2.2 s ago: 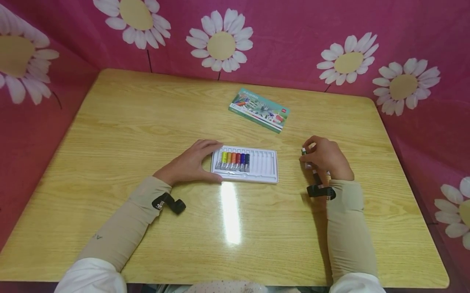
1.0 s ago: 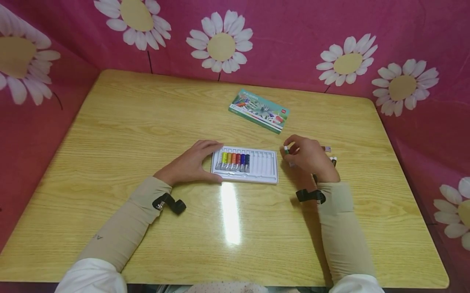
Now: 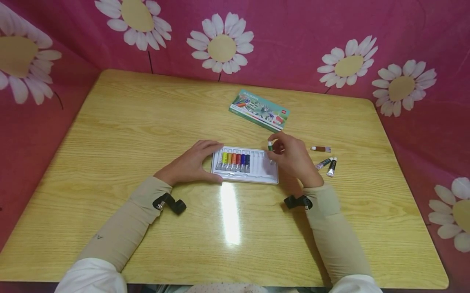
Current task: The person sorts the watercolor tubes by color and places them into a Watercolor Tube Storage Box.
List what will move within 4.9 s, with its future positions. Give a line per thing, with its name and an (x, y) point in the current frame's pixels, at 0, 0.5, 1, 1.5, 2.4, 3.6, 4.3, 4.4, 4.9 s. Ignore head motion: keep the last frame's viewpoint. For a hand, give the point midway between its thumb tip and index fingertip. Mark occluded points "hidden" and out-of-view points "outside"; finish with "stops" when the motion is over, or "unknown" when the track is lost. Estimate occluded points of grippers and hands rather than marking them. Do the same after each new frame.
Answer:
green watercolor tube: (271, 151) (259, 155) (253, 159) stops
right hand: (270, 148) (259, 152) (253, 156) (253, 156) (253, 157) (252, 159) (254, 159) (255, 158) (268, 153)

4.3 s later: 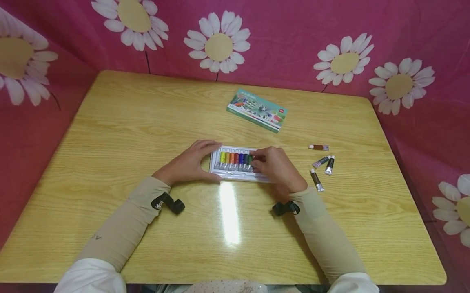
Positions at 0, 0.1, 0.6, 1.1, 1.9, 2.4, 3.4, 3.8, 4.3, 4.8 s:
dark green watercolor tube: (321, 162) (321, 162) (321, 162) hidden hidden hidden hidden (305, 150) (300, 152) (296, 148)
right hand: (252, 158) (253, 157) (266, 153) (285, 149) (312, 156) (314, 158) (300, 151) (301, 151) (297, 153) (292, 147)

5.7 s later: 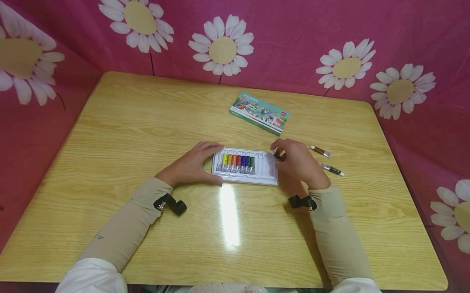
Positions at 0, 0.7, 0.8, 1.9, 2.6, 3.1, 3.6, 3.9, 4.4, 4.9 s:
dark green watercolor tube: (278, 155) (272, 160) (272, 160) (258, 161) stops
right hand: (275, 156) (269, 160) (269, 160) (257, 158) (258, 158) (258, 159) (258, 160) (257, 161) (258, 159) (269, 154)

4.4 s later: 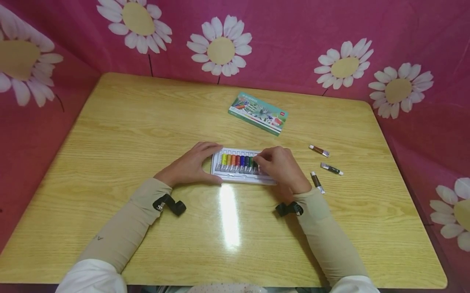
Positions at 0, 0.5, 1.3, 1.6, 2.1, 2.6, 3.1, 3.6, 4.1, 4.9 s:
reddish-brown watercolor tube: (319, 150) (319, 150) hidden hidden (315, 148) (313, 148) (307, 154) (302, 157) (297, 156) (289, 156)
right hand: (257, 159) (268, 154) (300, 143) (308, 142) (313, 147) (309, 148) (303, 149) (298, 153) (294, 152) (286, 151)

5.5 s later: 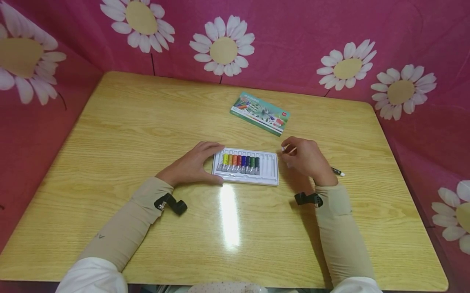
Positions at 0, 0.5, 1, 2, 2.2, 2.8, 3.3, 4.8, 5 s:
reddish-brown watercolor tube: (286, 155) (281, 157) (275, 157) (262, 161) stops
right hand: (283, 152) (278, 153) (273, 154) (263, 157) (263, 158) (262, 159) (263, 161) (279, 159) (284, 160)

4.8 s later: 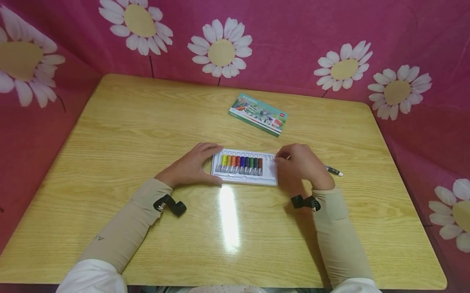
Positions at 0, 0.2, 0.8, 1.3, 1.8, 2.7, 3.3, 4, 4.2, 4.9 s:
dark brown watercolor tube: (316, 182) (316, 182) (316, 182) (316, 182) (309, 175) (302, 161) (295, 159) (292, 155) (290, 153) (283, 153)
right hand: (277, 160) (283, 161) (299, 167) (310, 174) (311, 182) (298, 164) (291, 160) (285, 157) (284, 157) (277, 154)

